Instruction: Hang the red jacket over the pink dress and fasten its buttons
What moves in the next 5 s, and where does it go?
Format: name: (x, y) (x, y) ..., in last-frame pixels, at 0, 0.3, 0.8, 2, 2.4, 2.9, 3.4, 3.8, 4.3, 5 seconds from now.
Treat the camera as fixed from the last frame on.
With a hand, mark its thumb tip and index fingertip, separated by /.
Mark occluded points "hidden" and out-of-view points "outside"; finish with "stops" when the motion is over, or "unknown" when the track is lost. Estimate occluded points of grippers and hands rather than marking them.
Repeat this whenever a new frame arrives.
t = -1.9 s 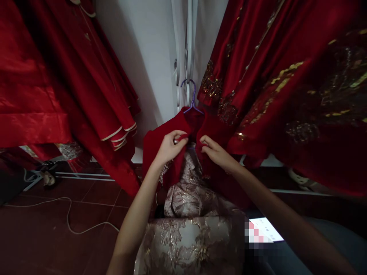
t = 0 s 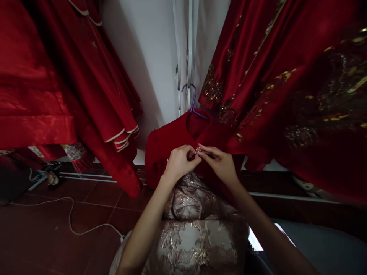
red jacket with jeweled buttons: (190, 144) (190, 143) (192, 150) (192, 152) (192, 154) (191, 154) (194, 151) stops
left hand: (198, 156)/(197, 157) (199, 156)/(198, 157) (194, 168)/(190, 155) (200, 177)/(194, 157) unknown
right hand: (201, 155)/(199, 146) (201, 155)/(200, 145) (202, 168)/(204, 159) (215, 163)/(215, 157) (196, 182)/(186, 171) (194, 179)/(188, 175) (179, 161)/(180, 154) (179, 159)/(178, 156) stops

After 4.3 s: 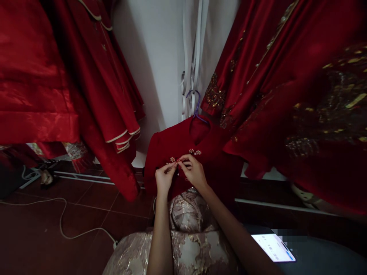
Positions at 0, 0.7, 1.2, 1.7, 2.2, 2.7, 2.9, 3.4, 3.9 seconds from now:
left hand: (177, 166)/(176, 163) (176, 167)/(175, 163) (173, 172)/(174, 169) (179, 180)/(180, 164) (179, 179)/(180, 173) (183, 183)/(185, 180) stops
right hand: (181, 163)/(180, 160) (181, 164)/(179, 162) (197, 174)/(194, 174) (191, 191)/(192, 188) (197, 176)/(194, 175) (192, 175)/(189, 168) (190, 177)/(187, 171) (188, 178)/(186, 170) (186, 177)/(184, 168)

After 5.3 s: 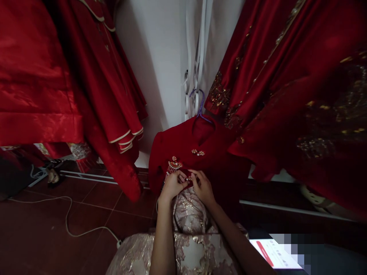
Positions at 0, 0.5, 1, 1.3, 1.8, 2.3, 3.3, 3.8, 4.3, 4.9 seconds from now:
red jacket with jeweled buttons: (198, 159) (199, 158) (199, 160) (199, 160) (199, 160) (199, 160) (201, 159) (204, 158) (204, 157) (199, 138)
left hand: (188, 183)/(187, 179) (189, 182)/(188, 179) (189, 179)/(189, 178) (194, 182)/(193, 180) (175, 164)/(178, 164) (177, 166)/(179, 163) (195, 158)/(197, 152) (202, 154)/(202, 153) (197, 150)/(195, 150) (172, 143)/(171, 128)
right hand: (193, 176)/(189, 171) (194, 176)/(190, 172) (194, 176)/(192, 171) (195, 176)/(193, 173) (203, 176)/(200, 177) (201, 176)/(198, 177) (199, 176)/(197, 177) (199, 175)/(196, 177) (208, 164)/(207, 164) (214, 141)/(229, 138)

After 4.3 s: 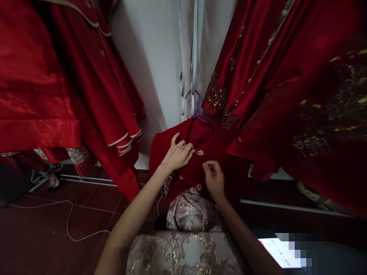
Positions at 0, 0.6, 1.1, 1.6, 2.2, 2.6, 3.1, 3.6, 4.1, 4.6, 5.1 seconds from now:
red jacket with jeweled buttons: (198, 159) (194, 140) (195, 141) (182, 162) (161, 195) stops
pink brocade dress: (188, 231) (188, 231) (188, 231) (196, 216) (201, 217) (200, 219) stops
left hand: (194, 151)/(192, 151) (170, 144)/(168, 129) (152, 137)/(153, 133) unknown
right hand: (205, 165)/(205, 165) (211, 141)/(226, 138) (227, 134)/(234, 134) (230, 132)/(232, 140) (240, 136)/(237, 134) (246, 154)/(247, 155) (232, 155)/(229, 151) (266, 152)/(265, 150) (265, 150)/(262, 146) (235, 133)/(232, 129) (235, 129)/(233, 128)

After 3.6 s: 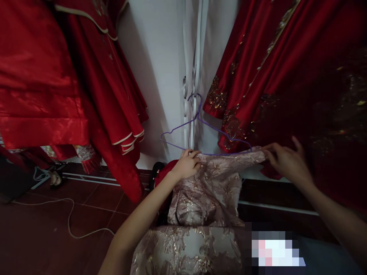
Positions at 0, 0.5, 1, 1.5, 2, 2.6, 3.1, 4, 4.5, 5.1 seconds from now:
red jacket with jeweled buttons: (165, 174) (165, 174) (165, 174) (165, 174) (165, 174) (165, 174) (163, 186) (169, 162) (165, 160) (171, 152)
left hand: (201, 164)/(200, 164) (200, 166)/(200, 165) (205, 167)/(206, 167) (160, 153)/(160, 156) (159, 154)/(159, 156) (164, 141)/(168, 139) (160, 175)/(155, 177) (187, 120)/(187, 125) (177, 120)/(179, 127) (177, 122)/(177, 128)
right hand: (265, 153)/(264, 151) (264, 150)/(261, 147) (235, 134)/(232, 130) (235, 131)/(233, 129) (236, 129)/(235, 128) (231, 133)/(230, 132) (231, 132)/(230, 132) unknown

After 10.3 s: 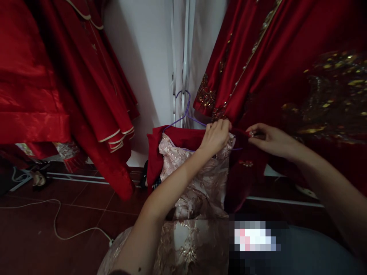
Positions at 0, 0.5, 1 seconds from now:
left hand: (226, 132)/(229, 128) (159, 120)/(153, 117) (151, 135)/(153, 132)
right hand: (245, 138)/(244, 133) (215, 148)/(217, 145) (213, 146)/(218, 148)

